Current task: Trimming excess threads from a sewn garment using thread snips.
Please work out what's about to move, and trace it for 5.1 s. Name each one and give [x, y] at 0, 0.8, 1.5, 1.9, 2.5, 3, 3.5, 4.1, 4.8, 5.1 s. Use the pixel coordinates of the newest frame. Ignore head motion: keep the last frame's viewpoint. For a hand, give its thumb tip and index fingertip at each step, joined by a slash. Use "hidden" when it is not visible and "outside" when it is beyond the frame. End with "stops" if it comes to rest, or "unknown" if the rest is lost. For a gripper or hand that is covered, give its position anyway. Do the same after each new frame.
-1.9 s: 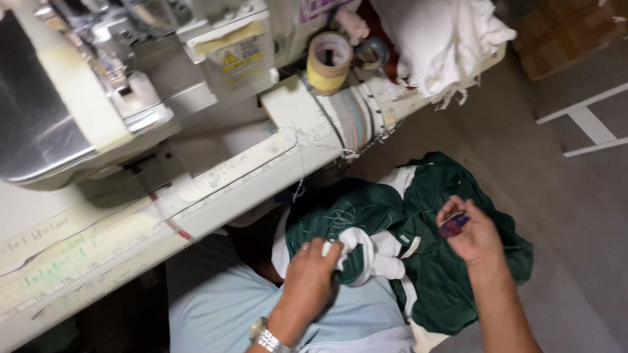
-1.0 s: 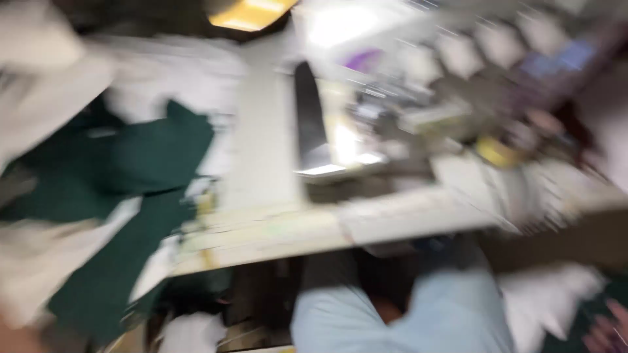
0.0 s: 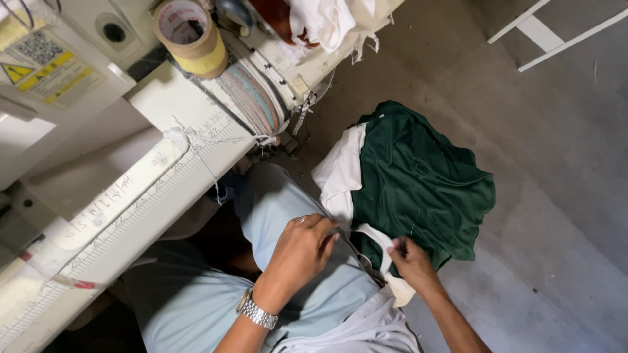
purple-handled thread snips: [401, 249] [493, 213] [411, 248] [396, 255] [368, 269] [320, 283] [260, 293] [251, 325] [250, 328] [246, 326]
green garment with white trim: [407, 191] [407, 198] [361, 207] [349, 214] [364, 223] [352, 227] [353, 214] [354, 223] stops
left hand: [336, 236]/[337, 227] [355, 251]/[349, 232] [190, 324]/[193, 320] [185, 346]/[195, 336] [194, 341]/[207, 327] [220, 307]/[229, 298] [214, 315]/[223, 309] [187, 315]/[200, 327] [181, 319]/[195, 330] [182, 319]/[194, 331]
right hand: [393, 248]/[396, 250] [496, 199]/[479, 215] [394, 248]/[396, 254] [273, 304]/[264, 272] [339, 264]/[340, 260] [304, 276]/[296, 251] [239, 298]/[249, 294] [239, 320]/[240, 316] [236, 323]/[238, 316] [232, 323]/[237, 318]

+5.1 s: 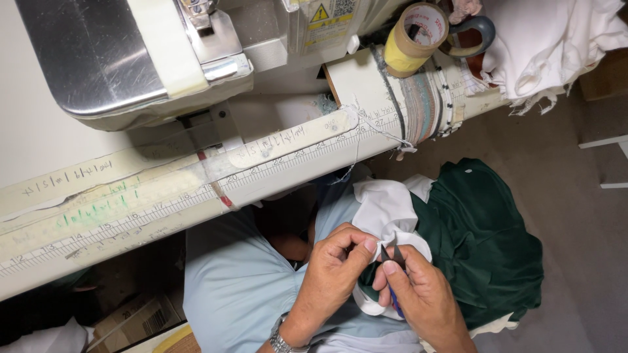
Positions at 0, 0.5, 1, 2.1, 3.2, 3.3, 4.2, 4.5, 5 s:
purple-handled thread snips: [394, 273] [392, 260] [395, 263] [392, 261] [454, 234] [456, 234] [426, 242] [434, 243] [413, 266]
green garment with white trim: [437, 235] [436, 238] [435, 238] [437, 237] [426, 243] [426, 243] [442, 218] [421, 232] [433, 227]
left hand: [373, 241]/[376, 254] [374, 243]/[378, 251] [368, 237]/[375, 250] [368, 246]/[373, 248] [325, 237]/[332, 245] [320, 237]/[326, 245] [394, 257]/[396, 263] [384, 246]/[386, 249] [377, 242]/[379, 251]
right hand: [387, 264]/[379, 263] [382, 262]/[385, 257] [384, 264]/[383, 260] [379, 262]/[379, 267] [429, 232]/[424, 227] [431, 233]/[429, 222] [407, 245]/[404, 244] [428, 231]/[416, 218] [406, 254]/[397, 251]

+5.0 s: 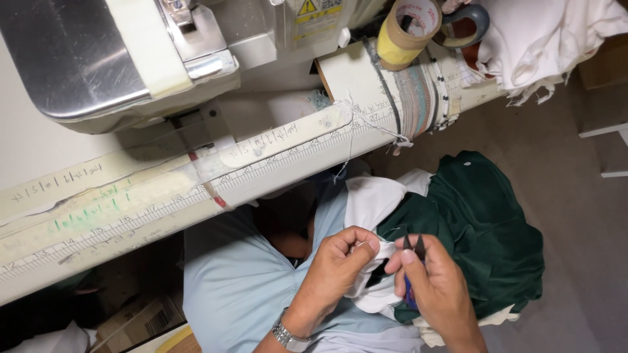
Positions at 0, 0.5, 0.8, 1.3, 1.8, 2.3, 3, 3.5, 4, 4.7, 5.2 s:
purple-handled thread snips: [412, 265] [400, 271] [401, 270] [400, 268] [400, 266] [393, 254] [402, 264] [402, 266] [401, 267] [433, 257] [460, 257]
left hand: [376, 241]/[377, 251] [376, 238]/[385, 249] [377, 239]/[384, 249] [378, 240]/[385, 251] [379, 240]/[383, 253] [381, 243]/[383, 252] [379, 239]/[383, 250] [380, 240]/[383, 253] [382, 246]/[381, 253] [386, 251]/[391, 256] [385, 266]/[386, 244]
right hand: [405, 253]/[396, 250] [390, 265]/[384, 267] [390, 266]/[384, 266] [390, 265]/[382, 277] [388, 264]/[385, 270] [391, 258]/[391, 268] [390, 263]/[393, 276] [389, 265]/[391, 263] [387, 265]/[391, 273] [406, 257]/[409, 237] [441, 248]/[440, 242]

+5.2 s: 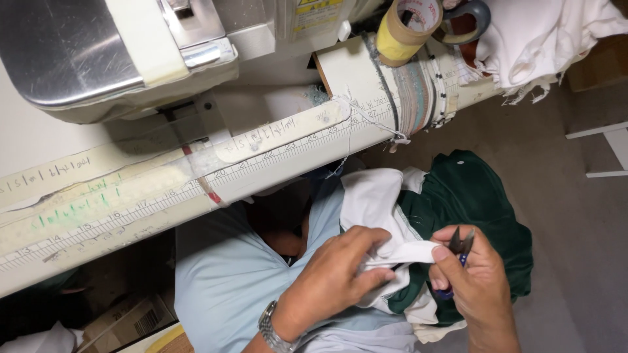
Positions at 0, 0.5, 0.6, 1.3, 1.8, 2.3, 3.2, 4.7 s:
purple-handled thread snips: [456, 255] [451, 258] [447, 257] [394, 268] [393, 266] [392, 265] [389, 263] [416, 255]
left hand: [383, 264]/[384, 241] [381, 268]/[378, 243] [377, 256]/[378, 254] [368, 238]/[376, 243] [369, 238]/[376, 243] [369, 238]/[377, 243] [371, 243]/[372, 247] [389, 277]/[384, 283]
right hand: [437, 246]/[437, 240] [428, 251]/[428, 241] [424, 250]/[423, 240] [384, 260]/[373, 261] [382, 258]/[374, 268] [380, 258]/[376, 274] [376, 254]/[378, 273] [396, 261]/[396, 236]

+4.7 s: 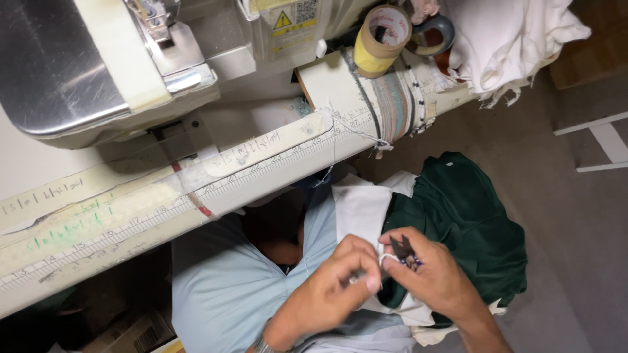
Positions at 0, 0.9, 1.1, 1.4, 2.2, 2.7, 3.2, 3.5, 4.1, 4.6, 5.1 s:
purple-handled thread snips: [405, 254] [411, 260] [398, 263] [397, 263] [397, 266] [396, 267] [436, 240] [408, 257] [411, 285] [428, 250] [429, 243]
green garment with white trim: [420, 221] [426, 223] [429, 225] [426, 224] [425, 219] [429, 226] [420, 237] [426, 224] [424, 229] [419, 221] [412, 215]
left hand: [376, 277]/[372, 283] [362, 317]/[351, 317] [343, 284]/[343, 286] [341, 307]/[346, 329] [324, 290]/[328, 290] [334, 289]/[347, 300] [347, 282]/[350, 309] [361, 255]/[357, 218] [364, 255]/[363, 257] [367, 269]/[362, 275] [373, 258]/[369, 259]
right hand: [387, 261]/[386, 237] [378, 284]/[386, 272] [371, 284]/[376, 272] [378, 280]/[378, 272] [389, 251]/[384, 252] [383, 283]/[374, 273] [407, 242]/[394, 225] [379, 258]/[369, 261] [391, 279]/[383, 285] [405, 230]/[427, 255] [410, 217]/[426, 245]

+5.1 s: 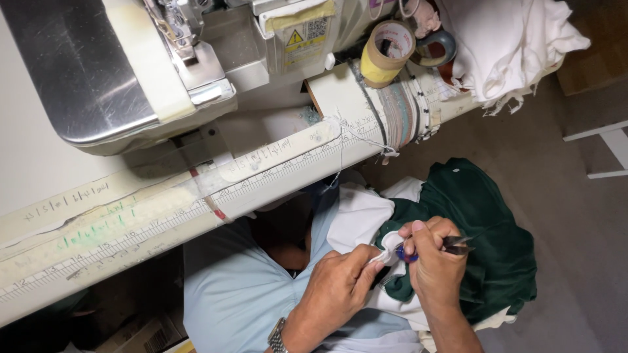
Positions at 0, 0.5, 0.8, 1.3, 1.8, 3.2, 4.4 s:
purple-handled thread snips: [434, 248] [457, 242] [467, 239] [490, 234] [441, 237] [389, 271] [387, 267]
green garment with white trim: [417, 221] [420, 229] [424, 233] [429, 239] [423, 226] [423, 235] [422, 236]
left hand: [378, 262]/[375, 263] [364, 264]/[359, 268] [351, 267]/[350, 275] [329, 255]/[327, 248] [360, 253]/[359, 262] [364, 244]/[376, 251] [364, 244]/[370, 257]
right hand: [416, 223]/[431, 251] [445, 216]/[469, 241] [469, 213]/[493, 233] [463, 219]/[467, 201] [421, 231]/[416, 227] [378, 271]/[371, 273] [373, 267]/[371, 279]

